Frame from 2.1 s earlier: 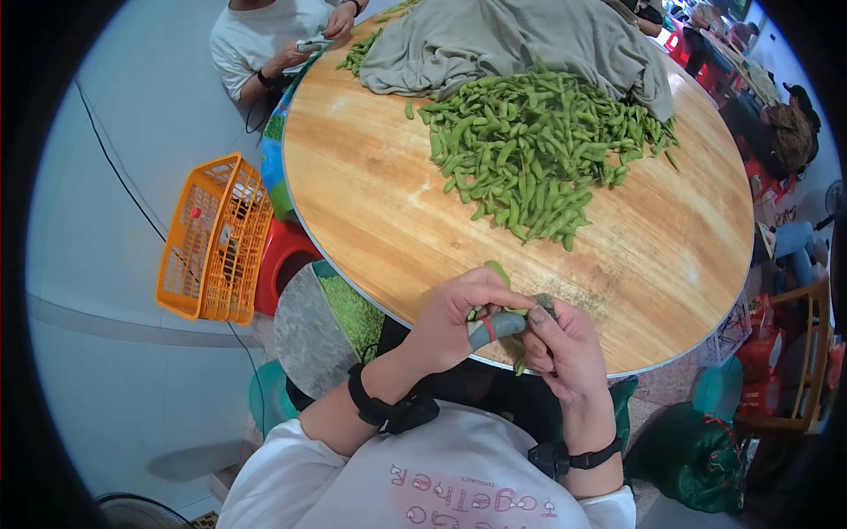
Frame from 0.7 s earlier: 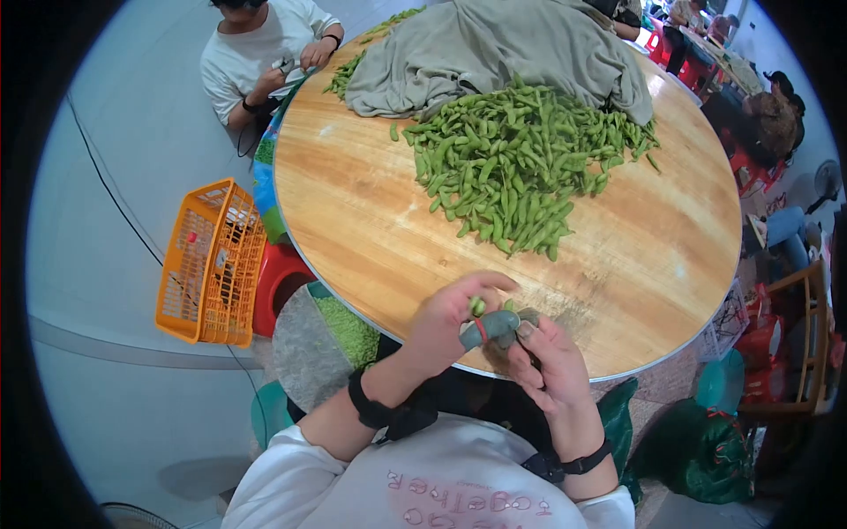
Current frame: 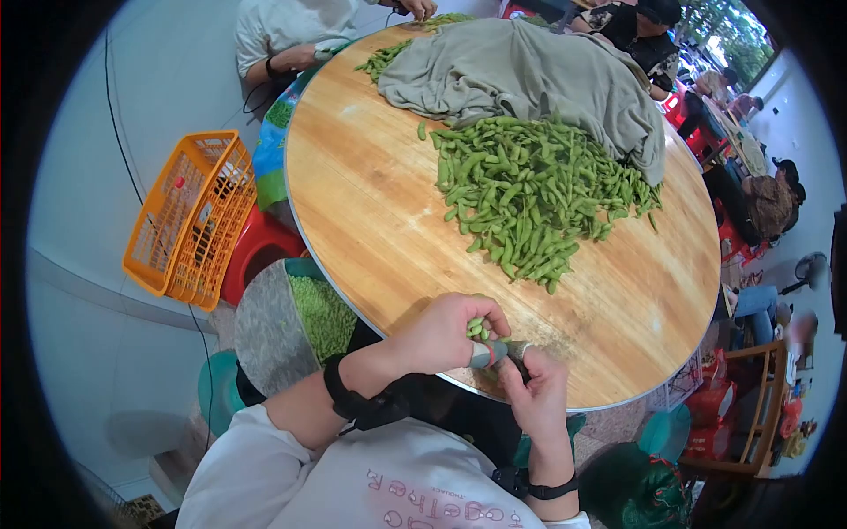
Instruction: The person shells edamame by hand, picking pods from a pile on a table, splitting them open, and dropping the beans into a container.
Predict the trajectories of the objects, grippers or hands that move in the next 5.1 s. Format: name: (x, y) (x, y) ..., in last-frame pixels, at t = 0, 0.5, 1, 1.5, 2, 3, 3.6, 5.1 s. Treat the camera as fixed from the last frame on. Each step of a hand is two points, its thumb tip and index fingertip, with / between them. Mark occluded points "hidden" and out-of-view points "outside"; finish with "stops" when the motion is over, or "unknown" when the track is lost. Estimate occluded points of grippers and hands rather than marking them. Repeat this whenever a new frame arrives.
green edamame pod: (504, 343) (515, 336) (499, 359) (511, 352) (513, 351) hidden hidden hidden
green edamame pod: (483, 302) (483, 302) (483, 302) (483, 302) (483, 302) (483, 302) (483, 302) (516, 347)
handful of shelled green beans: (476, 328) (477, 319) (477, 326) (476, 333) (464, 333) hidden (446, 334) hidden
left hand: (494, 354)/(499, 336) (490, 305)/(501, 309) (502, 347)/(507, 337) (494, 341)/(507, 332) (493, 356)/(491, 340) (484, 342)/(487, 338) (468, 349)/(480, 324) (507, 331)/(512, 319)
right hand: (503, 361)/(507, 370) (516, 348)/(511, 356) (503, 366)/(508, 374) (510, 366)/(509, 377) (514, 367)/(522, 375) (553, 323)/(543, 335) (492, 327)/(502, 323) (529, 345)/(515, 346)

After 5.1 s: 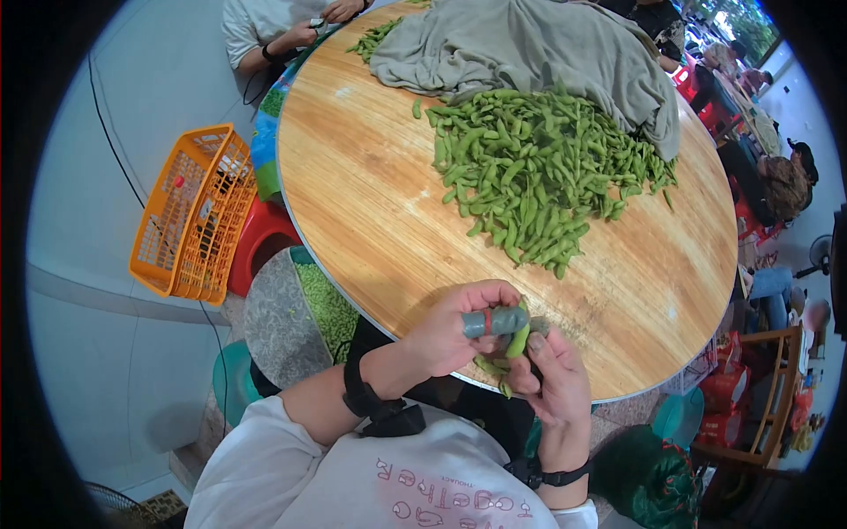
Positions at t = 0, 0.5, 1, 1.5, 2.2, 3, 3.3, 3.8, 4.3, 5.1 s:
green edamame pod: (519, 340) (515, 325) (504, 331) (498, 326) hidden hidden hidden hidden hidden hidden
green edamame pod: hidden hidden hidden hidden (532, 330) (516, 345) (521, 328) (522, 336) (522, 348) hidden
handful of shelled green beans: hidden (484, 306) hidden hidden hidden hidden (489, 322) (486, 318) (486, 323) (471, 317)
left hand: (507, 326)/(512, 312) (514, 314)/(519, 305) (500, 321)/(515, 314) (487, 323)/(514, 315) (512, 343)/(537, 315) (507, 334)/(515, 326) (520, 343)/(528, 328) (518, 330)/(520, 324) (515, 342)/(519, 332) (494, 324)/(514, 308)
right hand: (532, 339)/(517, 341) (513, 330)/(523, 330) (497, 339)/(512, 349) (549, 285)/(569, 283) (534, 347)/(530, 337) (529, 348)/(519, 362) (520, 346)/(515, 354) (527, 337)/(528, 347) (518, 358)/(526, 365) (512, 348)/(511, 340)

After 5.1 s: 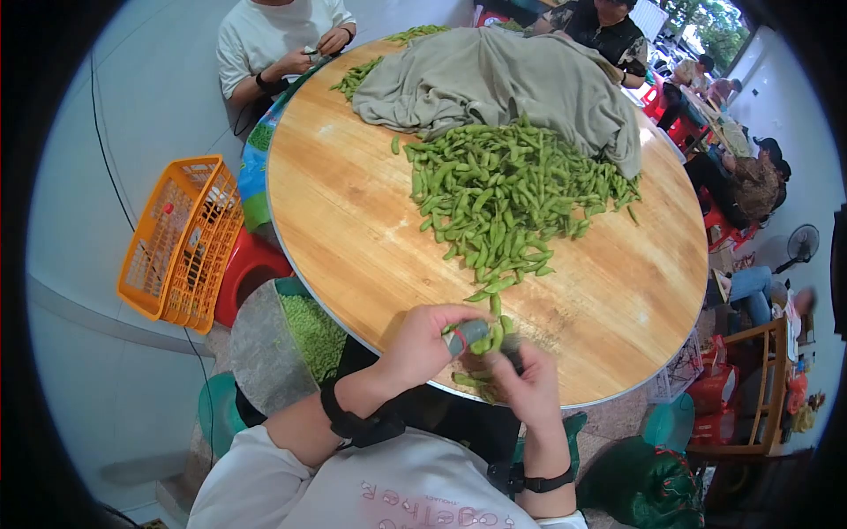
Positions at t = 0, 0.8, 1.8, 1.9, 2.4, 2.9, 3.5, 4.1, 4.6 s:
green edamame pod: hidden hidden hidden hidden hidden (503, 371) (508, 367) (495, 340) (481, 334)
handful of shelled green beans: (450, 329) (459, 327) (466, 347) (466, 344) (470, 339) (474, 335) (471, 328) hidden hidden
left hand: (471, 334)/(488, 319) (488, 335)/(485, 332) (492, 367)/(491, 354) (489, 362)/(492, 354) (476, 357)/(488, 341) (493, 356)/(510, 347) (493, 347)/(495, 336) (487, 348)/(497, 338) (486, 336)/(492, 327)
right hand: (489, 355)/(488, 349) (503, 351)/(493, 369) (503, 365)/(497, 369) (510, 364)/(499, 369) (504, 348)/(503, 340) (514, 346)/(515, 346) (522, 337)/(520, 345) (534, 329)/(521, 322) (507, 350)/(498, 368)

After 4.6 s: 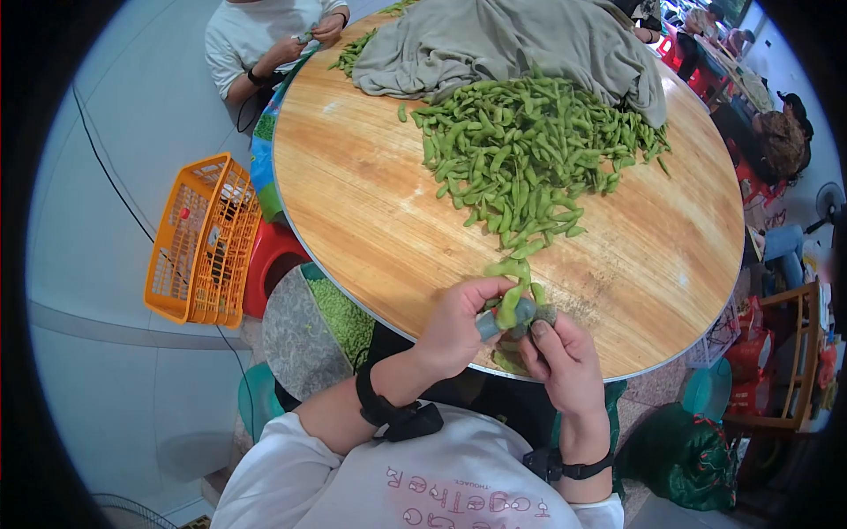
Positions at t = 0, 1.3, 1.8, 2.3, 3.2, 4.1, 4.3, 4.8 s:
green edamame pod: (539, 294) (539, 294) (532, 321) (521, 291) (510, 325) (531, 349) (529, 341) (497, 340)
handful of shelled green beans: hidden (468, 359) (494, 302) (494, 301) (491, 313) (485, 325) (484, 328) (459, 321)
left hand: (513, 308)/(520, 297) (486, 380)/(500, 373) (524, 323)/(531, 297) (523, 304)/(522, 299) (515, 327)/(527, 280) (523, 353)/(542, 321) (515, 333)/(526, 308) (489, 330)/(504, 322)
right hand: (538, 323)/(528, 343) (544, 315)/(551, 305) (547, 310)/(539, 320) (545, 317)/(535, 329) (564, 301)/(558, 300) (541, 311)/(539, 311) (541, 308)/(544, 305) (513, 305)/(520, 292)

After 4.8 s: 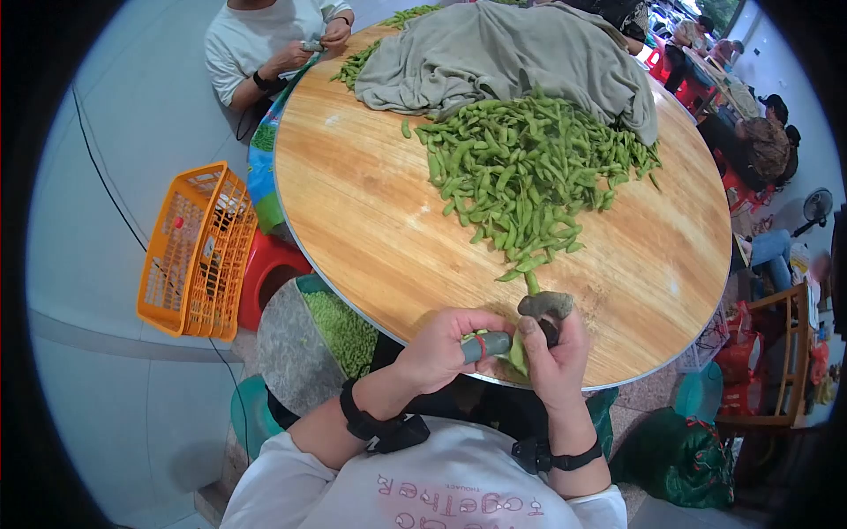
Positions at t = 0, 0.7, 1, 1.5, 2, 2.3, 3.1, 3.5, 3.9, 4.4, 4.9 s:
green edamame pod: (519, 352) (470, 330) (491, 344) (503, 394) hidden hidden hidden hidden hidden hidden hidden
green edamame pod: (532, 282) (532, 282) (532, 282) (532, 282) (526, 285) (521, 304) (527, 356) (529, 345) (517, 333) (497, 337) (484, 355)
handful of shelled green beans: (472, 335) (440, 305) (458, 315) (408, 298) hidden hidden hidden hidden hidden hidden hidden
left hand: (502, 342)/(515, 335) (471, 305)/(477, 300) (478, 317)/(490, 307) (444, 303)/(453, 279) (274, 306)/(271, 296) (462, 331)/(475, 306) (522, 338)/(536, 329) (511, 329)/(529, 329) (515, 322)/(522, 316) (490, 328)/(501, 318) (465, 358)/(491, 341)
right hand: (526, 319)/(531, 306) (476, 335)/(488, 327) (502, 343)/(517, 350) (513, 407)/(516, 393) (532, 303)/(548, 296) (529, 325)/(538, 314) (541, 347)/(530, 358) (545, 347)/(525, 352) (517, 341)/(533, 353) (494, 350)/(515, 355) (499, 299)/(503, 281)

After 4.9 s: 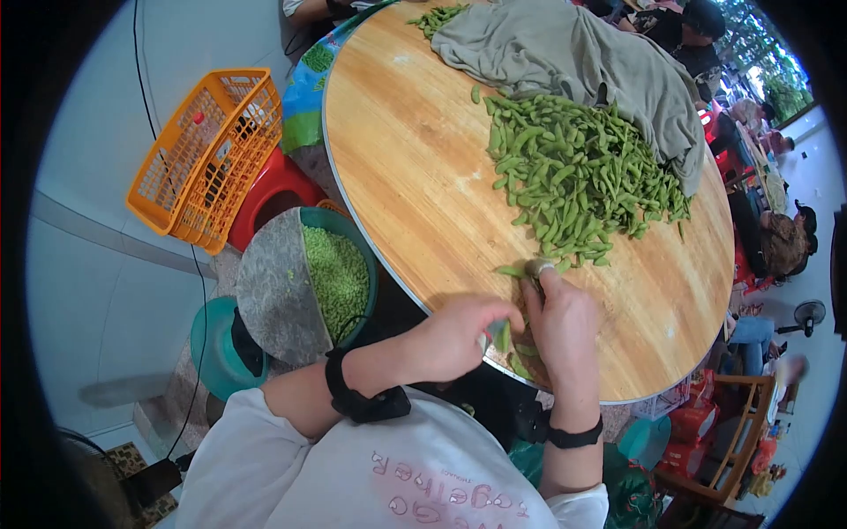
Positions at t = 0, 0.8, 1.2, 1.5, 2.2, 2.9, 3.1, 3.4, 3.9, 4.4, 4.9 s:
green edamame pod: (511, 271) (544, 337) (556, 349) (558, 311) (555, 342) hidden hidden hidden hidden hidden hidden
green edamame pod: (556, 270) (556, 270) (556, 270) (556, 270) (556, 270) (547, 289) (559, 275) (556, 320) hidden hidden hidden
green edamame pod: hidden hidden hidden hidden hidden hidden hidden hidden (593, 258) (581, 308) (578, 307)
left hand: (482, 336)/(514, 327) (549, 322)/(544, 313) (562, 333)/(571, 335) (561, 319)/(567, 297) (554, 333)/(578, 316) (517, 292)/(538, 274) (535, 301)/(546, 275) (561, 312)/(563, 300) (528, 370)/(532, 362) (564, 313)/(582, 291) (574, 309)/(576, 302)
right hand: (529, 288)/(537, 271) (564, 343)/(548, 356) (568, 349)/(555, 361) (573, 324)/(562, 328) (587, 319)/(581, 328) (556, 301)/(568, 290) (568, 287)/(576, 279) (567, 326)/(560, 335) (595, 267)/(600, 255) (586, 320)/(578, 313) (591, 329)/(576, 344)

